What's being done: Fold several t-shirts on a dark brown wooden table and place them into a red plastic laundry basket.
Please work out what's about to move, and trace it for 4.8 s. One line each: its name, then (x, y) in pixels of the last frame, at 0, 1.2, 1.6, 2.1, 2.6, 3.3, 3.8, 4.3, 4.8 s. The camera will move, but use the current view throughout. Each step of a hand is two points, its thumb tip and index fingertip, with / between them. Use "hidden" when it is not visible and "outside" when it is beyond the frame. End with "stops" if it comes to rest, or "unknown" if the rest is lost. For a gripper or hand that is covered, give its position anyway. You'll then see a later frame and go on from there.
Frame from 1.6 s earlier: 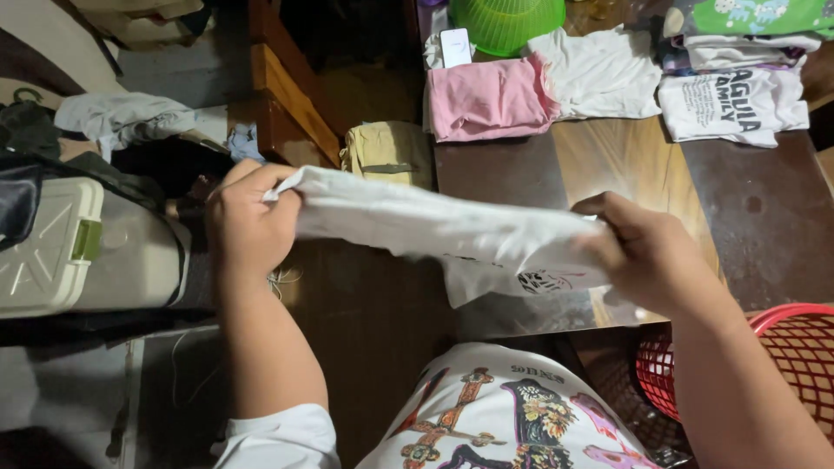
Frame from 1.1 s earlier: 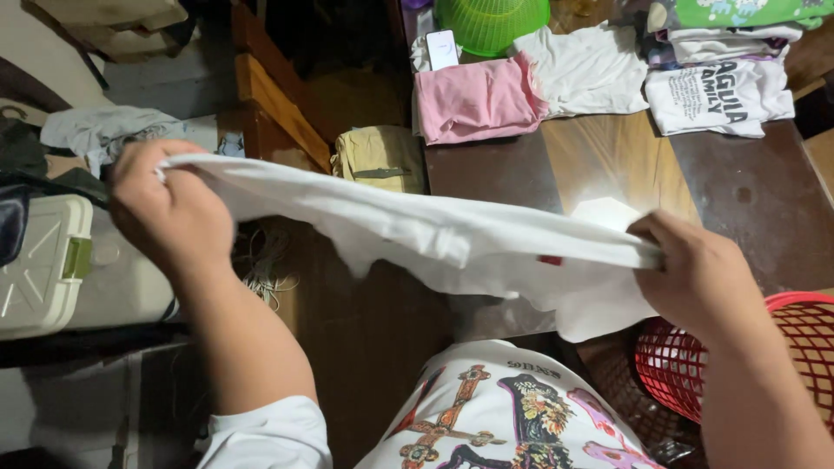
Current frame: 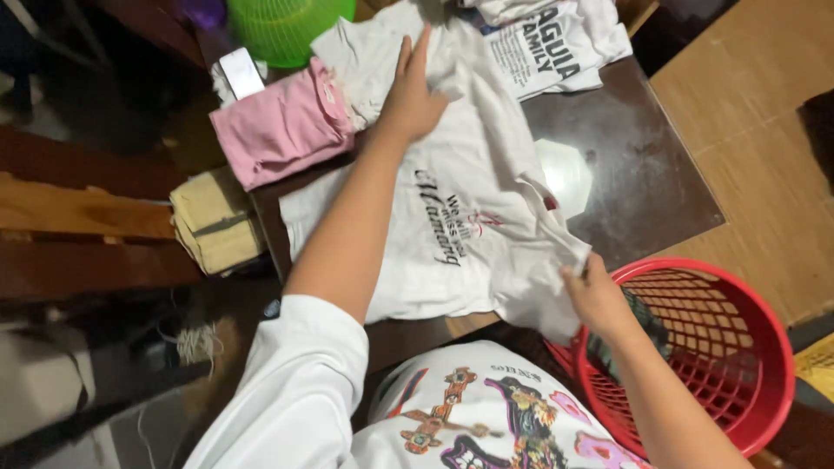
white t-shirt with black lettering: (443, 208) (427, 235) (425, 236) (407, 227) (404, 261) (410, 274) (425, 259) (432, 272) (429, 265)
left hand: (439, 96)/(420, 33) (292, 236)/(269, 218) (288, 221)/(283, 221) (271, 220)/(266, 221) (285, 291)/(282, 289) (406, 294)/(412, 263) (468, 295)/(469, 290) (472, 253)/(466, 261) (463, 229)/(446, 211)
right hand: (567, 266)/(577, 256) (475, 143)/(476, 124) (451, 109)/(459, 107) (492, 114)/(493, 111) (524, 249)/(530, 246) (485, 288)/(478, 249) (540, 280)/(541, 276) (526, 226)/(532, 227) (507, 243)/(502, 217)

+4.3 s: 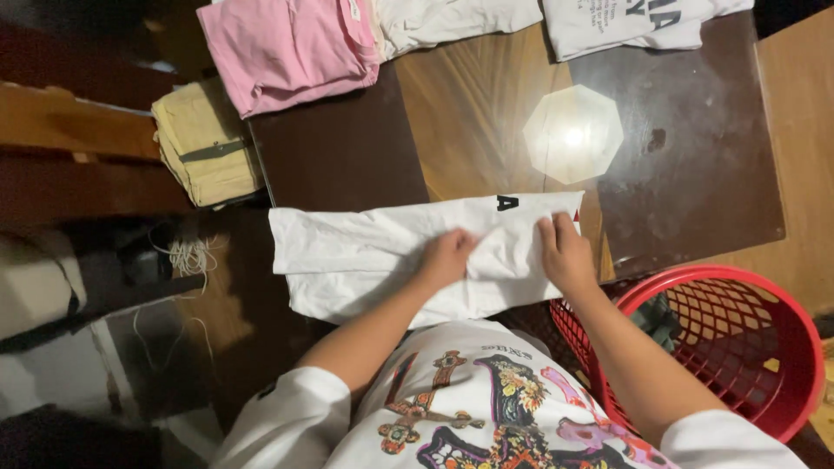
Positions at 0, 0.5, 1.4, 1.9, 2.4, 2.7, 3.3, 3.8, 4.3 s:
white t-shirt with black lettering: (427, 258) (425, 251) (436, 194) (412, 204) (404, 216) (406, 213) (421, 209) (412, 222) (416, 182)
left hand: (474, 240)/(466, 246) (467, 212)/(450, 189) (289, 254)/(272, 245) (297, 256)/(295, 253) (308, 267)/(312, 256) (319, 277)/(313, 269) (324, 308)/(313, 297) (315, 315)/(312, 302) (262, 192)/(266, 193)
right hand: (540, 223)/(546, 222) (515, 238)/(514, 207) (560, 232)/(594, 208) (477, 262)/(499, 237) (299, 279)/(279, 249) (306, 235)/(307, 229) (541, 255)/(564, 251) (558, 272)/(555, 263) (567, 94)/(564, 97)

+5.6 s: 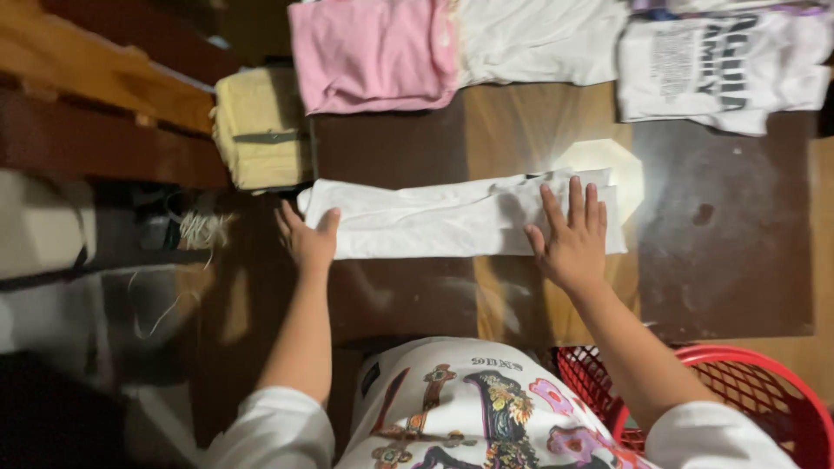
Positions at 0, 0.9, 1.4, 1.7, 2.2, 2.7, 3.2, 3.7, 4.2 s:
white t-shirt with black lettering: (463, 219) (476, 195) (513, 205) (567, 222) (522, 227) (558, 211) (786, 68) (773, 27) (773, 27)
sage green t-shirt: (670, 393) (670, 393) (670, 393) (670, 393) (670, 393) (670, 393) (670, 393) (670, 393) (640, 383)
left hand: (339, 211)/(295, 198) (448, 212)/(445, 203) (464, 198)/(437, 181) (544, 254)/(564, 246) (440, 259)/(427, 230) (502, 207)/(496, 195) (665, 83)/(610, 36) (650, 342)/(664, 310) (666, 384)/(704, 376)
right hand: (531, 230)/(547, 192) (496, 184)/(449, 178) (571, 216)/(562, 226) (630, 214)/(556, 198) (642, 227)/(619, 234) (603, 205)/(599, 200) outside (669, 368)/(673, 370) (608, 340)/(623, 367)

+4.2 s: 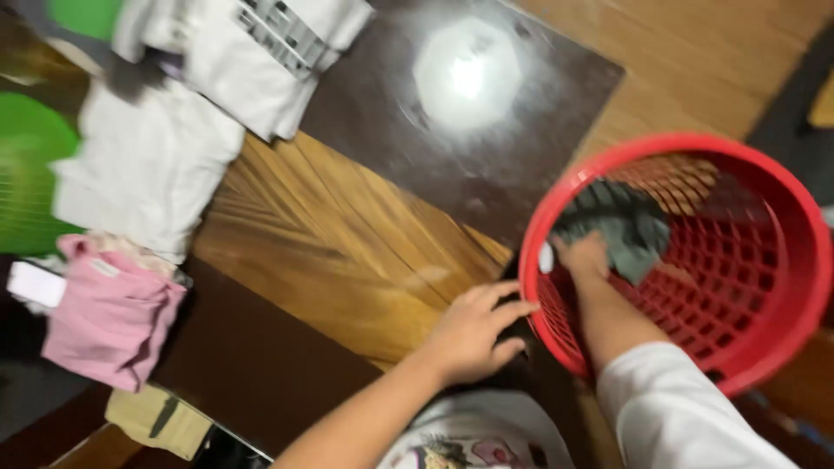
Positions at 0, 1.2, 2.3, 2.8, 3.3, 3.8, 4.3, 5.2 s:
sage green t-shirt: (618, 228) outside outside outside outside outside outside outside
left hand: (516, 337)/(534, 297) outside outside outside outside outside outside outside
right hand: (552, 230)/(594, 228) outside outside outside outside outside outside outside

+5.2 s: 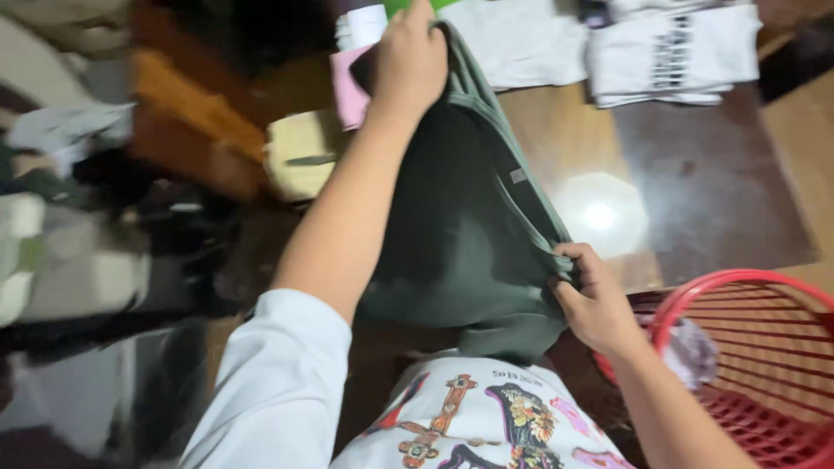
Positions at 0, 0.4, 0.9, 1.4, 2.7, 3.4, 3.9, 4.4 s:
sage green t-shirt: (456, 221) (519, 198) (486, 218) (489, 219) (483, 215) (485, 245) (487, 242) (485, 254)
left hand: (435, 32)/(429, 17) (555, 119)/(575, 66) (382, 261)/(355, 243) (388, 208)/(376, 191) (356, 187)/(353, 184) (367, 246)/(363, 233) (378, 289)/(351, 281) (367, 298)/(358, 302)
right hand: (552, 282)/(552, 259) (600, 266)/(625, 220) (574, 319)/(563, 307) (541, 131)/(550, 110) (605, 184)/(601, 180) (583, 225)/(589, 210) (570, 250)/(593, 222) (597, 306)/(587, 309)

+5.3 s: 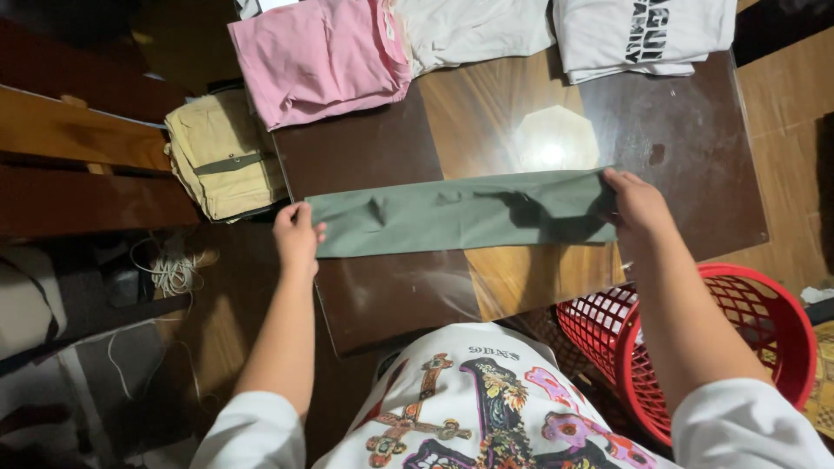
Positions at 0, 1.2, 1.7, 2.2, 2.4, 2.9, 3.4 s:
sage green t-shirt: (459, 214) (446, 221) (467, 206) (484, 209) (449, 201) (346, 19) (336, 48)
left hand: (309, 207)/(308, 210) (312, 248)/(283, 226) (499, 259)/(488, 194) (433, 225)/(424, 220) (385, 219)/(386, 212) (230, 96)/(225, 66) (330, 360)/(319, 346)
right hand: (610, 173)/(599, 177) (402, 253)/(400, 210) (514, 200)/(506, 187) (528, 199)/(533, 196) (510, 182)/(512, 192) (490, 21)/(471, 7) (434, 241)/(418, 235)

